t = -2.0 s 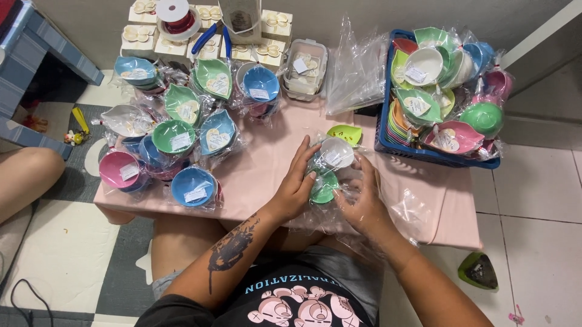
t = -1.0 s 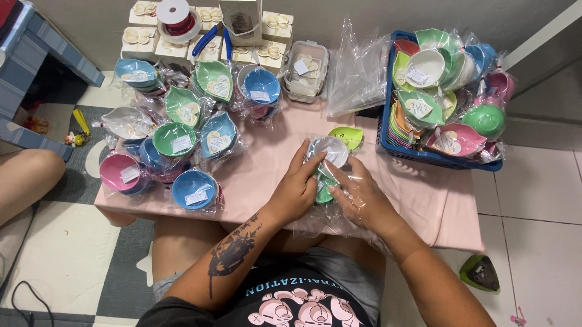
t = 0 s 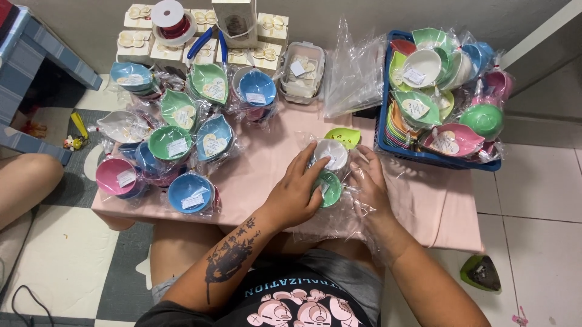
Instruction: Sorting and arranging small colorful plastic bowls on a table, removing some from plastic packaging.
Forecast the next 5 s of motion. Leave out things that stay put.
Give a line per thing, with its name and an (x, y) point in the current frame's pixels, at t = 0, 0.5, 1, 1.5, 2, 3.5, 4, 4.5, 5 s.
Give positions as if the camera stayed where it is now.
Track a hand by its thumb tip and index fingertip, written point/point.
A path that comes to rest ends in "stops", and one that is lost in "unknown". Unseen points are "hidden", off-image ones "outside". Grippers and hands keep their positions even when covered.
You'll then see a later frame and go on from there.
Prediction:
wrapped bowl stack with green top: (327, 188) (328, 187) (330, 187) (329, 186) (320, 185) (317, 184) (319, 181) (316, 184) (309, 185)
left hand: (316, 188)/(327, 159) (320, 192)/(333, 164) (327, 193)/(336, 163) (326, 189)/(331, 160) (305, 158)/(297, 136) (295, 158)/(286, 135) (298, 198)/(297, 186) (297, 194)/(297, 183) (317, 200)/(315, 195)
right hand: (352, 162)/(358, 144) (362, 164)/(361, 143) (354, 161)/(352, 140) (350, 163)/(355, 138) (350, 165)/(355, 145) (323, 192)/(327, 158) (342, 187)/(339, 167) (327, 198)/(329, 176) (324, 201)/(321, 184)

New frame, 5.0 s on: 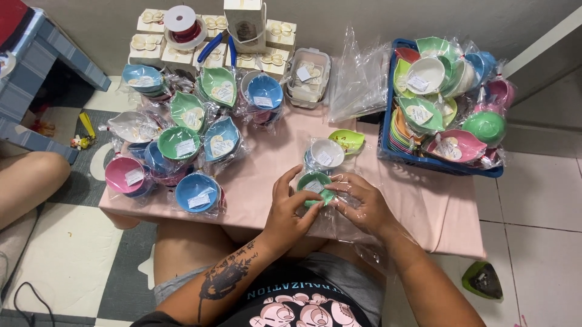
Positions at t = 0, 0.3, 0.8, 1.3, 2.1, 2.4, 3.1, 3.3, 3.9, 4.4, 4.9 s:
large clear plastic bag: (357, 205) (358, 205) (358, 205) (357, 206) (354, 198) (353, 195) (358, 190) (360, 191) (360, 192) (355, 192) (361, 197)
left hand: (322, 204)/(320, 198) (331, 216)/(326, 196) (331, 214)/(328, 204) (337, 209)/(336, 207) (301, 154)/(293, 135) (312, 155)/(302, 134) (318, 155)/(314, 138) (315, 156)/(310, 139) (316, 150)/(314, 150) (313, 153)/(317, 133) (313, 151)/(315, 130)
right hand: (329, 204)/(327, 188) (330, 201)/(331, 182) (330, 202)/(325, 191) (327, 200)/(319, 194) (348, 178)/(344, 170) (342, 163)/(332, 155) (325, 170)/(326, 154) (332, 175)/(321, 166) (328, 172)/(319, 162) (327, 170)/(322, 149) (359, 191)/(354, 168)

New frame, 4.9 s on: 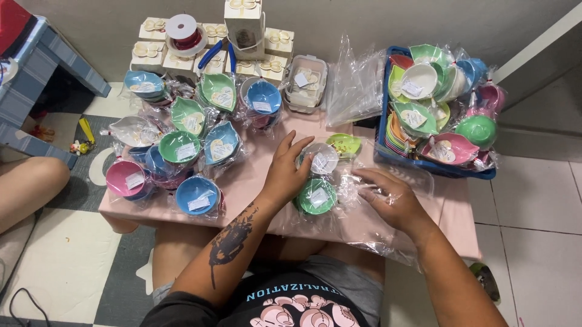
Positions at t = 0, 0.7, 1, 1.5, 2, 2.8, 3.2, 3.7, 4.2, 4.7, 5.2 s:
wrapped round blue bowl: (197, 195) (197, 195) (197, 195) (197, 195) (198, 198) (326, 279) (434, 278) (426, 233) (423, 254) (376, 211) (376, 198)
wrapped bowl stack with green top: (316, 196) (309, 194) stops
left hand: (312, 156)/(315, 136) (301, 185)/(297, 157) (292, 207)/(289, 175) (214, 244)/(194, 220) (194, 224)/(195, 213) (301, 309)/(306, 298) (353, 277)/(358, 266) (357, 243)/(355, 245) (359, 243)/(355, 243) (363, 253)/(359, 252) (356, 247)/(353, 246)
right hand: (358, 194)/(353, 172) (346, 202)/(343, 186) (387, 214)/(374, 197) (422, 251)/(417, 244) (348, 255)/(342, 245) (348, 293)/(355, 222) (451, 282)/(449, 252) (446, 237)/(423, 216) (439, 248)/(404, 230) (384, 196)/(375, 179) (381, 216)/(375, 184)

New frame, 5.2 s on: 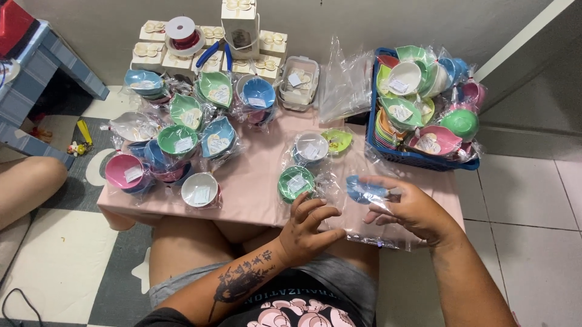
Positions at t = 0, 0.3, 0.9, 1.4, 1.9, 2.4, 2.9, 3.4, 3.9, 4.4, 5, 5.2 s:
wrapped round blue bowl: (364, 190) (343, 192) (342, 186) (339, 190) hidden hidden hidden hidden hidden hidden (334, 181) (332, 182)
wrapped bowl stack with green top: (296, 183) (296, 183) (296, 183) (296, 183) (295, 178) (296, 174) (297, 174) (295, 177) (292, 176) (290, 172) stops
wrapped bowl stack with white top: (311, 147) (311, 147) (311, 147) (311, 147) (311, 147) (309, 145) (307, 145) (305, 148) (303, 147) (295, 142) stops
large clear plastic bag: (348, 191) (352, 193) (357, 197) (348, 200) (336, 194) (339, 191) (335, 193) stops
left hand: (344, 232)/(342, 232) (342, 233)/(343, 231) (343, 242)/(343, 233) (294, 210)/(281, 164) (295, 202)/(280, 164) (287, 206)/(278, 169) (272, 217)/(278, 169) (259, 217)/(264, 172) (276, 173)/(264, 148) (291, 179)/(278, 138) (290, 182)/(294, 149) (289, 181)/(293, 149)
right hand: (368, 204)/(363, 176) (361, 194)/(355, 185) (338, 197)/(343, 183) (337, 197)/(340, 178) (313, 203)/(300, 176) (309, 195)/(299, 171) (309, 199)/(303, 171) (303, 195)/(303, 173) (300, 193)/(289, 173) (305, 184)/(288, 174) (336, 192)/(343, 170) (340, 201)/(334, 179)

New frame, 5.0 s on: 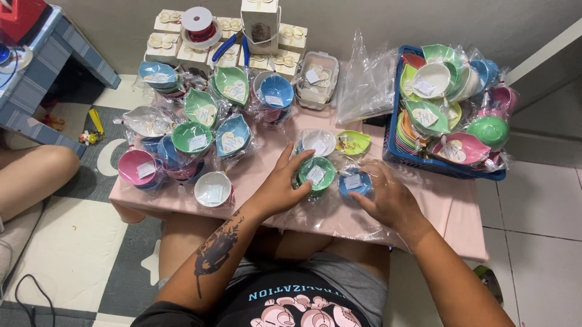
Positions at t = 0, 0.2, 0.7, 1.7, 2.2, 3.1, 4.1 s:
wrapped round blue bowl: (355, 183) (352, 183) (337, 212) (331, 208) (328, 204) hidden (311, 212)
wrapped bowl stack with green top: (316, 174) (317, 174) (317, 174) (319, 173) (330, 175) (330, 175) (336, 177)
large clear plastic bag: (355, 193) (354, 193) (353, 195) (355, 193) (359, 192) (365, 201) (354, 201)
left hand: (310, 183)/(315, 148) (309, 183)/(314, 149) (309, 181)/(314, 148) (311, 179)/(316, 148) (334, 237)/(337, 222) (351, 240)/(358, 234) (313, 195)/(295, 164)
right hand: (355, 194)/(364, 171) (358, 203)/(353, 180) (351, 215)/(341, 207) (349, 215)/(338, 204) (344, 211)/(335, 204) (339, 222)/(337, 213) (329, 211)/(326, 204)

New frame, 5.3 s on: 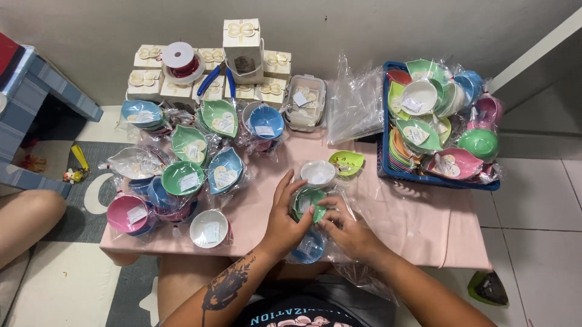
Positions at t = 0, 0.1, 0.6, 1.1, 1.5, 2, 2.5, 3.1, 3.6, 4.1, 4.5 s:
wrapped bowl stack with green top: (310, 204) (313, 204) (319, 209) (318, 216) (320, 216) (315, 216) (312, 214) (310, 210) (308, 210) (312, 207) (313, 207)
wrapped bowl stack with white top: (317, 173) (317, 173) (321, 175) (316, 182) (317, 185) (311, 181) (305, 181) (305, 180) (304, 181) (306, 176) (305, 175)
left hand: (313, 209)/(306, 180) (312, 210)/(311, 183) (305, 205)/(310, 179) (309, 189)/(294, 160) (311, 191)/(312, 164) (309, 189)/(300, 160) (295, 192)/(281, 169) (298, 193)/(296, 164) (302, 200)/(303, 170) (299, 198)/(310, 171) (300, 197)/(308, 170)
right hand: (320, 222)/(317, 206) (324, 217)/(321, 203) (339, 201)/(338, 173) (332, 197)/(327, 182) (330, 197)/(325, 179) (318, 196)/(323, 173) (323, 194)/(322, 167) (307, 198)/(319, 166) (307, 200)/(315, 173) (335, 217)/(351, 198) (333, 249)/(319, 238)

